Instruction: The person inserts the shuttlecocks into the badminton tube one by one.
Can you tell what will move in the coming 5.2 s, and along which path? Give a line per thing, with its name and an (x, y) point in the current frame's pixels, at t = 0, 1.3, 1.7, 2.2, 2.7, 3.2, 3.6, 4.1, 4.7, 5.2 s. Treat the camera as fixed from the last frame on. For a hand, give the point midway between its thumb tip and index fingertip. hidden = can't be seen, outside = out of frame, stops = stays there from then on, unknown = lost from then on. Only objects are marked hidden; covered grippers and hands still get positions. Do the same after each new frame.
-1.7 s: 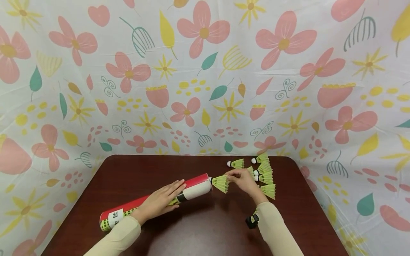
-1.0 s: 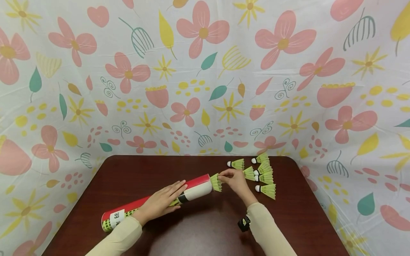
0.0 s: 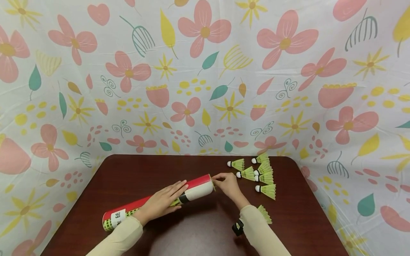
yellow shuttlecock: (264, 214) (264, 214) (264, 214) (260, 217) (254, 206) (245, 193) (236, 186) (228, 182) (220, 182) (217, 185)
right hand: (218, 180) (257, 181) (269, 194) (269, 209) (263, 201) (256, 189) (248, 183) (241, 180) (231, 180) (225, 183)

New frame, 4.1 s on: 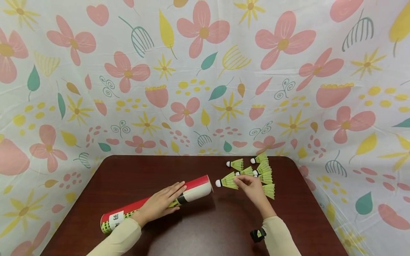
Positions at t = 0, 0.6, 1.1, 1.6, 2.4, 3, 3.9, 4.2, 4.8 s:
yellow shuttlecock: (227, 181) (219, 181) (216, 184) (215, 185) (213, 186) hidden hidden hidden hidden
right hand: (241, 180) (230, 180) (224, 182) (223, 184) (220, 186) (225, 186) (270, 178) (280, 180) (280, 189)

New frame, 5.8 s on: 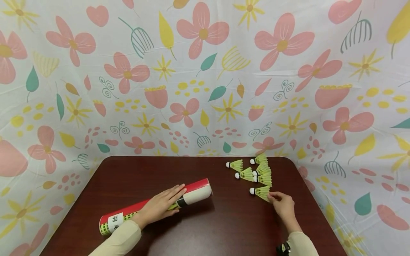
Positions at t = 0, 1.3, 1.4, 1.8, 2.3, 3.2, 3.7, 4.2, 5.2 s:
yellow shuttlecock: (261, 192) (240, 181) (237, 181) (228, 182) (220, 184) (214, 185) (213, 186) (212, 186) hidden
right hand: (275, 195) (253, 184) (251, 184) (242, 185) (233, 187) (224, 188) (223, 188) (220, 189) (219, 190)

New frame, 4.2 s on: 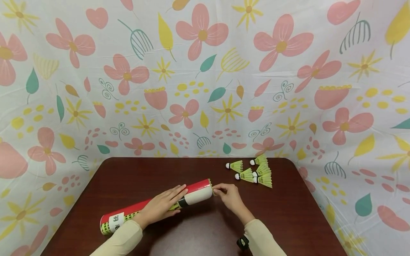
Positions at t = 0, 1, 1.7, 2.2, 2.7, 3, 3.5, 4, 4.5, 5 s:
yellow shuttlecock: (244, 176) (244, 176) (244, 176) (244, 176) (243, 176) (242, 177) (241, 178) (238, 179) (232, 178) (225, 177)
right hand: (220, 190) (219, 191) (242, 173) (260, 169) (257, 175) (256, 178) (255, 181) (253, 182) (247, 181) (240, 181)

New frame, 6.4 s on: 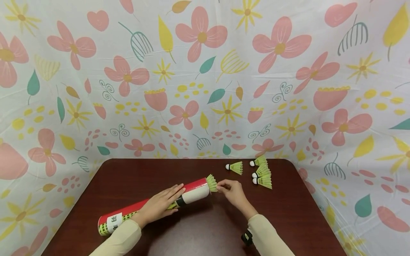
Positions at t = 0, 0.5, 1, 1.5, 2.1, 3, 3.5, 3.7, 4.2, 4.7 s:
right hand: (223, 188) (222, 188) (218, 188) (216, 190) (217, 190) (238, 166) (246, 167) (245, 169) (241, 170) (241, 172)

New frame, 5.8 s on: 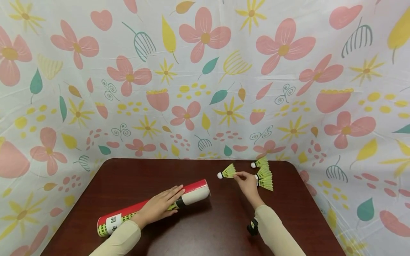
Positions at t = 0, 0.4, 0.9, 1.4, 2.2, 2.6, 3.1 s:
yellow shuttlecock: (227, 172) (225, 175) (219, 180) (214, 183) (211, 185) stops
right hand: (240, 175) (239, 178) (233, 183) (226, 187) (221, 188) (220, 189) (218, 190)

